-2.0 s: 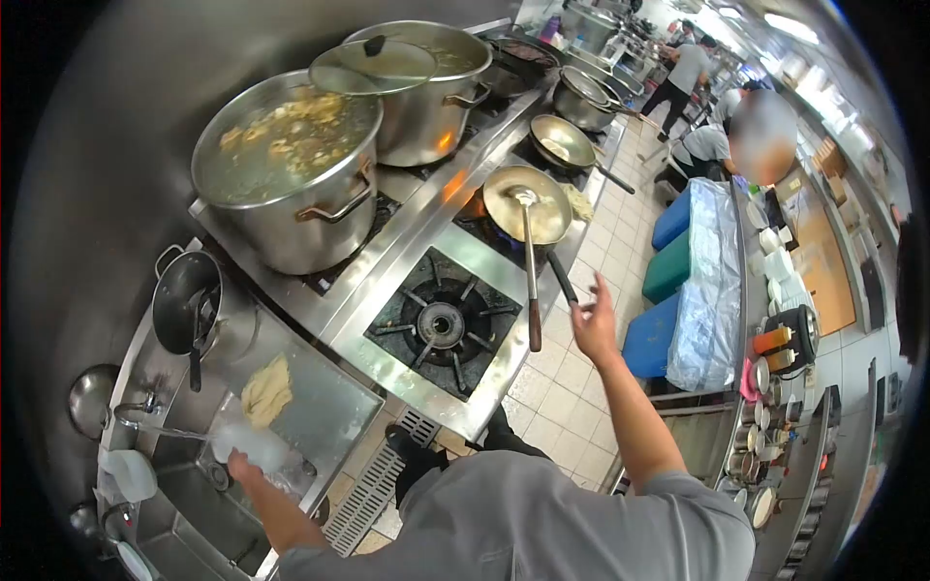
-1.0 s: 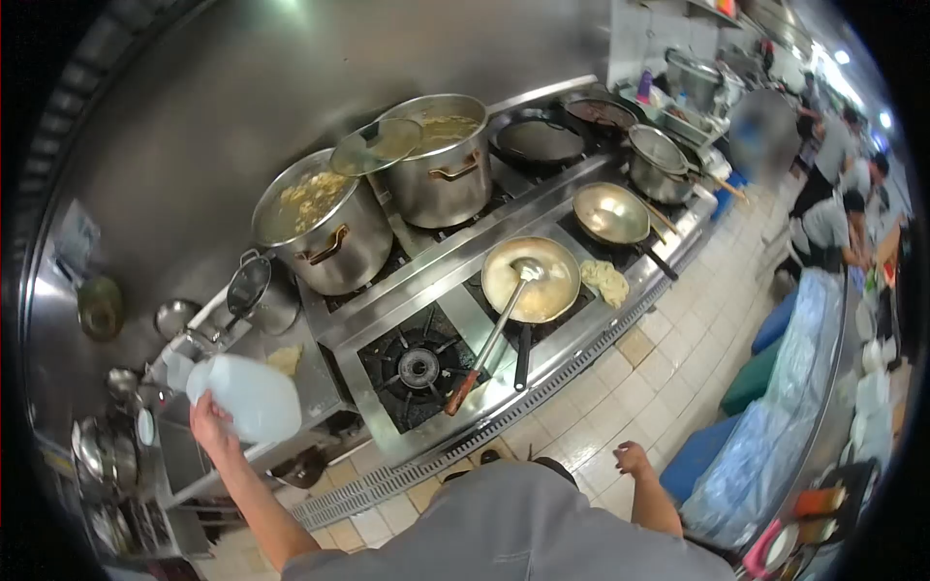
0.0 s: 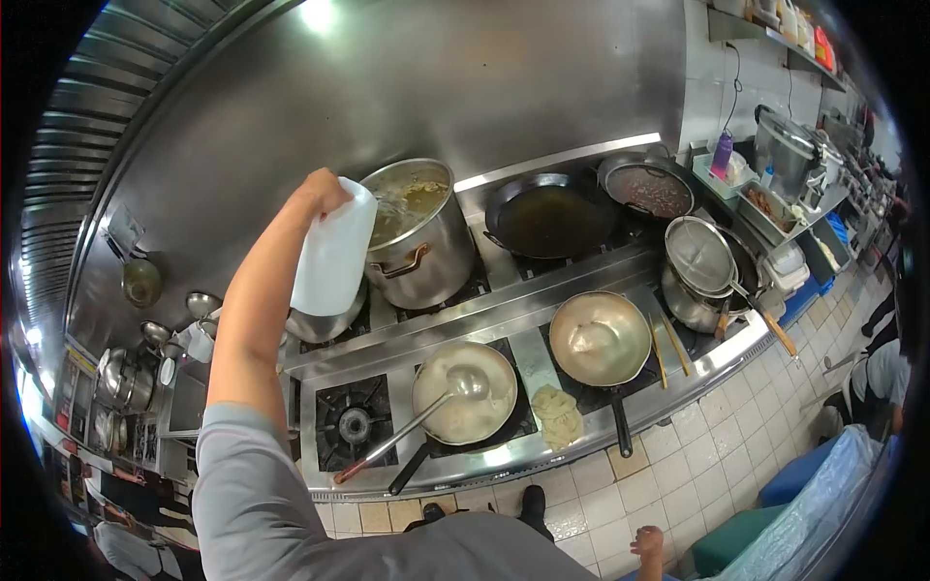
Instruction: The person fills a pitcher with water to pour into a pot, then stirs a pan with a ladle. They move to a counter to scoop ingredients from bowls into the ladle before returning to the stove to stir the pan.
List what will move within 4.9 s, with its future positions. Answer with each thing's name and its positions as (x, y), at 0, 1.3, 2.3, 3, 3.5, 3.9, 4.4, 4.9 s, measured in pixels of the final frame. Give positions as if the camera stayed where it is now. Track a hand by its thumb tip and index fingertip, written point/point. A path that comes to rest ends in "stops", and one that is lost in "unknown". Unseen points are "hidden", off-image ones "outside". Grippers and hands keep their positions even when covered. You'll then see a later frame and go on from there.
translucent white plastic pitcher: (334, 250) (257, 238) (215, 519) (182, 417) (230, 385) (271, 391) (248, 394) (249, 390)
glass pot lid with black knob: (334, 223) (334, 223) (312, 234) (329, 210) stops
left hand: (350, 195)/(335, 204) (265, 199)/(263, 191) (200, 515)/(200, 513) (162, 411)/(164, 413) (214, 377)/(217, 379) (255, 396)/(259, 393) (236, 394)/(234, 390) (304, 481)/(314, 470)
right hand: (640, 532)/(642, 529) (568, 535)/(568, 532) (310, 231)/(311, 207) (328, 191)/(334, 185) (215, 308)/(215, 296) (286, 548)/(300, 552) outside outside

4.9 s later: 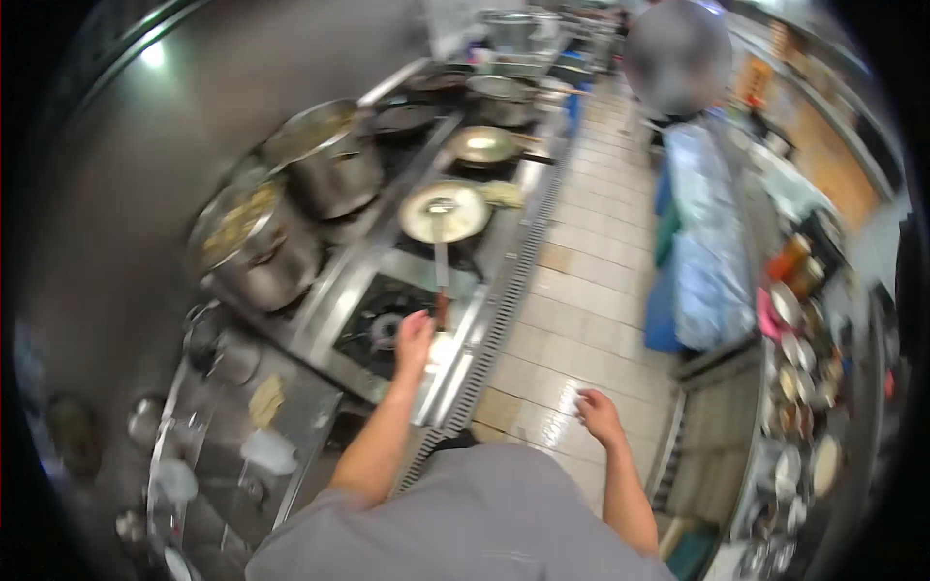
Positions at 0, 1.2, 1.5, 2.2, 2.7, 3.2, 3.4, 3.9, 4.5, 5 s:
metal ladle with wooden handle: (440, 261) (496, 217) (501, 211) (507, 207) (506, 207) (506, 205) (506, 204) (508, 202) (508, 194) (504, 191)
left hand: (430, 322)/(424, 313) (472, 243)/(463, 248) (484, 244)/(491, 257) (491, 254)/(498, 262) stops
right hand: (579, 402)/(579, 395) (518, 212)/(517, 214) (518, 191)/(520, 194) (528, 187)/(523, 196) (526, 185)/(522, 193) (528, 183)/(520, 192) (528, 180)/(520, 189) (530, 179)/(523, 188) (528, 168)/(521, 177) (524, 169)/(518, 177)

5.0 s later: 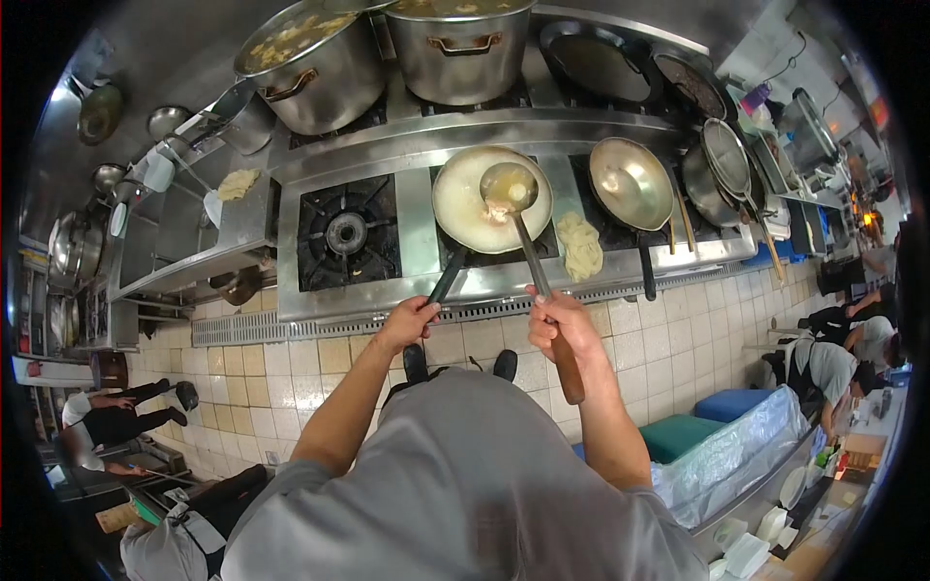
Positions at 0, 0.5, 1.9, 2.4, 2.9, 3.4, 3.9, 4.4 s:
metal ladle with wooden handle: (536, 269) (535, 265) (540, 274) (538, 274) (537, 287) (529, 302) stops
right hand: (542, 297)/(532, 291) (538, 295)/(530, 288) (548, 304)/(537, 299) (543, 301)/(535, 296) (542, 327)/(538, 319) (532, 342)/(530, 324) (530, 346)/(529, 339) (530, 352)/(528, 344)

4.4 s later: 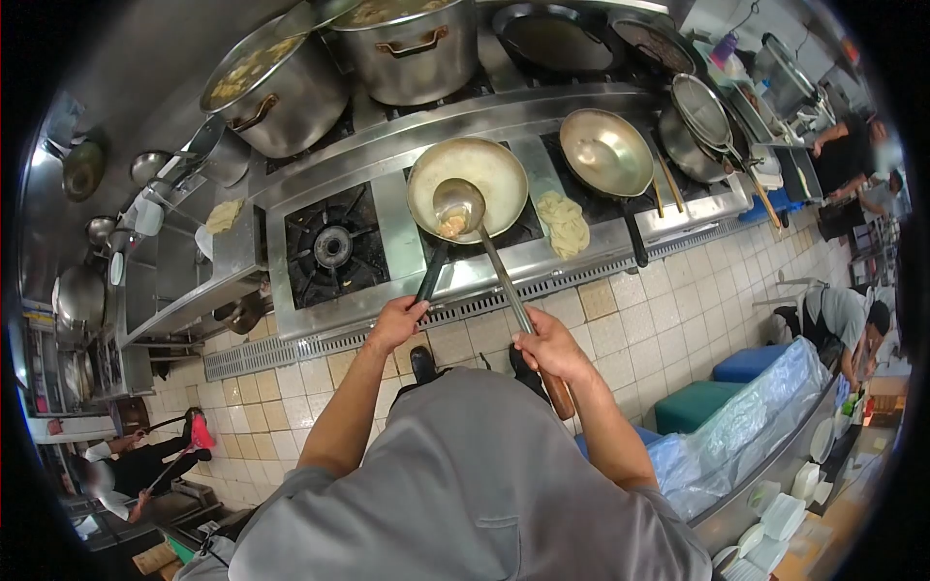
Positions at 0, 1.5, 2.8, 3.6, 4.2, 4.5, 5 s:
metal ladle with wooden handle: (509, 285) (532, 294) (535, 286) (526, 264) (514, 268) (520, 264) (526, 258)
left hand: (426, 303)/(428, 310) (462, 227)/(461, 224) (459, 219)/(458, 211) (413, 254)/(395, 236) (406, 260)/(388, 243) (428, 253)/(410, 231) (424, 268)/(406, 247)
right hand: (517, 336)/(514, 328) (535, 342)/(531, 335) (542, 326)/(532, 311) (529, 308)/(525, 299) (529, 313)/(522, 303) (538, 308)/(526, 299) (551, 289)/(531, 283)

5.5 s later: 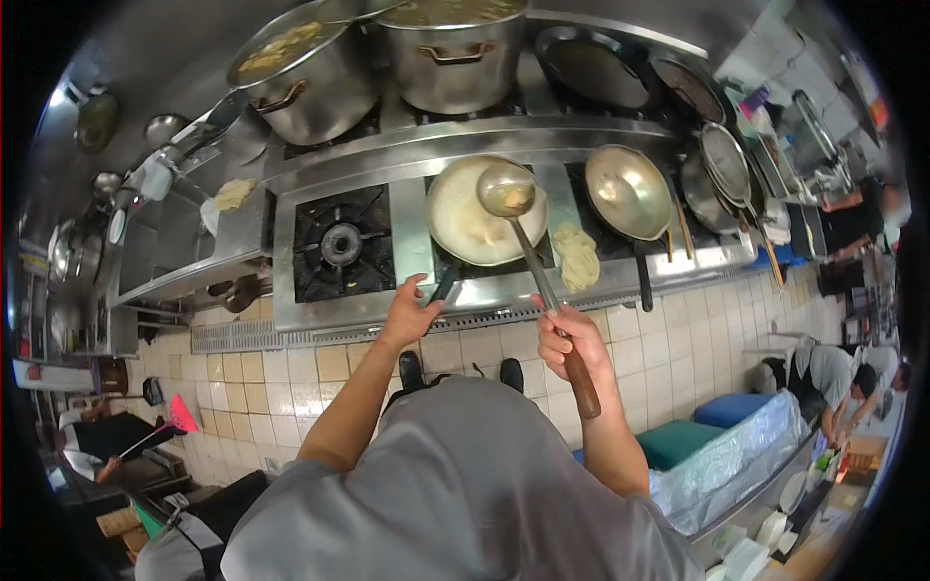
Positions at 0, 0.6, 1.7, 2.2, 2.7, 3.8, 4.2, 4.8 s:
metal ladle with wooden handle: (538, 273) (543, 256) (518, 281) (537, 250) (512, 269) (556, 282) (534, 282) (521, 289)
left hand: (439, 305)/(423, 278) (401, 312)/(383, 288) (342, 320)/(331, 310) (398, 319)/(388, 304) (384, 317)/(373, 302) (393, 309)/(382, 291) (395, 313)/(382, 295) (386, 310)/(375, 292)
right hand: (556, 313)/(538, 300) (551, 302)/(552, 273) (532, 320)/(524, 312) (547, 298)/(545, 280) (533, 306)/(525, 301) (571, 334)/(562, 314) (549, 328)/(547, 302) (534, 327)/(527, 317)

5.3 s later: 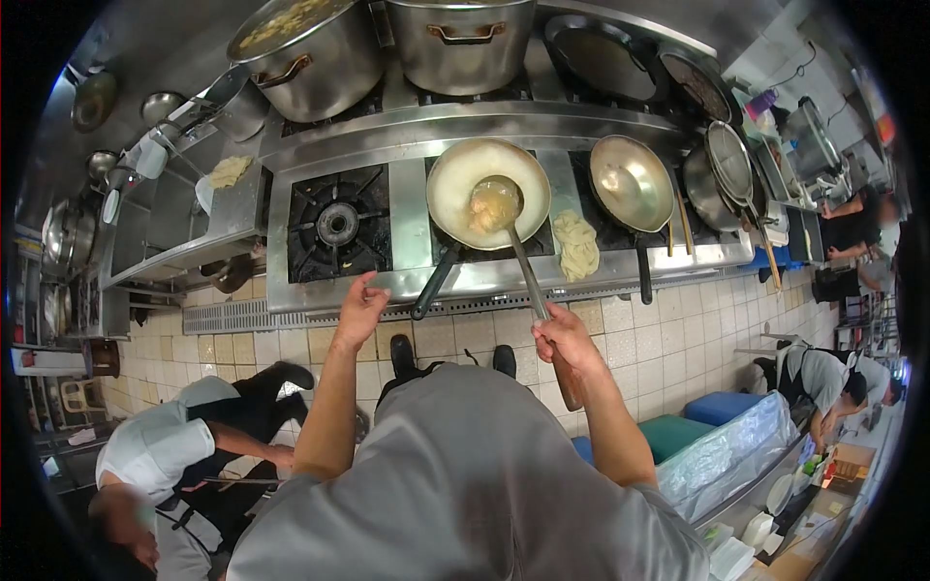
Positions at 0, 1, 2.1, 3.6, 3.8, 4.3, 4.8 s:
metal ladle with wooden handle: (529, 277) (523, 276) (537, 270) (529, 265) (531, 261) (543, 264) (545, 259)
left hand: (387, 293)/(377, 275) (394, 290)/(384, 272) (403, 287)/(396, 271) (414, 296)/(410, 280) stops
right hand: (539, 324)/(531, 308) (529, 311)/(524, 308) (552, 307)/(539, 295) (539, 297)/(527, 293) (532, 300)/(533, 303) (553, 304)/(544, 295) (559, 300)/(545, 285)

